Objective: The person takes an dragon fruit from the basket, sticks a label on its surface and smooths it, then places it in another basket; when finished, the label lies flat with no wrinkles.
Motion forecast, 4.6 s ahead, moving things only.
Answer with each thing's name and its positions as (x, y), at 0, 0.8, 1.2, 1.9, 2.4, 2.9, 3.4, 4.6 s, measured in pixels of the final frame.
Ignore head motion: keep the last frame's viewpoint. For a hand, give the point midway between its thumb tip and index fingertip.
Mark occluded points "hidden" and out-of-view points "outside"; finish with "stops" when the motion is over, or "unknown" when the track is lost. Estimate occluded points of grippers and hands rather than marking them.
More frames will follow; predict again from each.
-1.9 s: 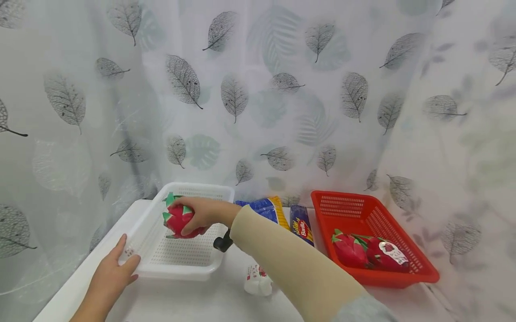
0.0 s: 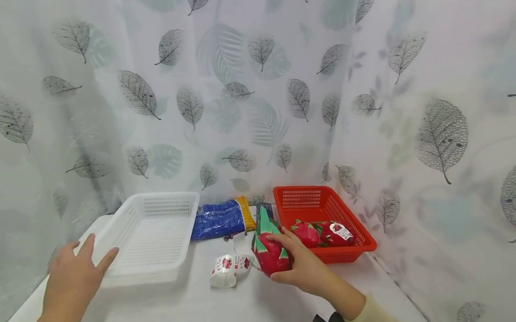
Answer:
red dragon fruit with green tips: (271, 250) (269, 268) (268, 269) (254, 270) (248, 270) (249, 269) (247, 267) (251, 272)
white strip of fruit labels: (230, 268) (238, 264) (237, 259) (214, 259) (212, 259) (211, 261) (211, 262) (230, 271)
right hand: (269, 256) (268, 273) (266, 275) (252, 273) (247, 269) (247, 265) (245, 261) (235, 241)

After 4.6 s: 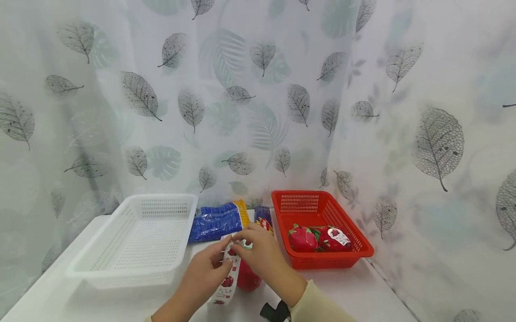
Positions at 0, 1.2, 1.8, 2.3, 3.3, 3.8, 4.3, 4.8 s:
white strip of fruit labels: (227, 273) (234, 273) (222, 270) (222, 281) (200, 262) stops
white and red sticker label: hidden (241, 245) (261, 238) (271, 238) (256, 259) (248, 272) stops
left hand: (234, 248) (230, 250) (208, 237) (233, 246) (249, 274) (248, 274) (249, 274) (250, 269)
right hand: (233, 243) (237, 248) (267, 232) (276, 232) (260, 252) (250, 272) stops

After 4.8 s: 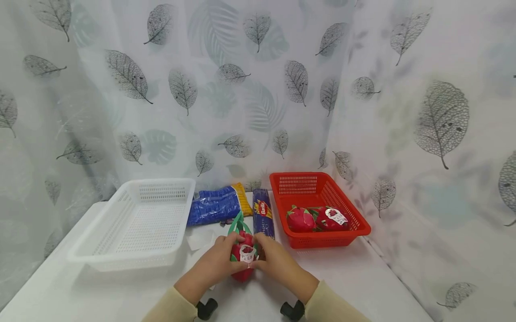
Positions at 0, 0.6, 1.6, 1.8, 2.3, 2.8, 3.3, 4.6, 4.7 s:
left hand: (249, 253) (249, 254) (247, 249) (247, 249) (247, 249) (247, 250) (247, 249) (245, 244) (241, 242)
right hand: (252, 256) (249, 253) (247, 249) (246, 245) (250, 251) (250, 250) (254, 248) (245, 248) (241, 250)

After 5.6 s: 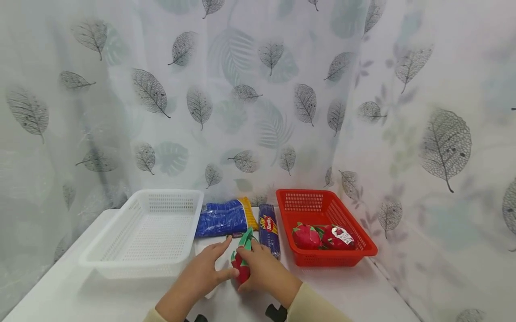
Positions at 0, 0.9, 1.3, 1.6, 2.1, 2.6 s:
red dragon fruit with green tips: (244, 263) (262, 248) (301, 209) (311, 204) (306, 209) hidden
left hand: (237, 255) (242, 258) (268, 254) (291, 245) (302, 239) unknown
right hand: (238, 270) (259, 254) (300, 208) (307, 201) (304, 204) unknown

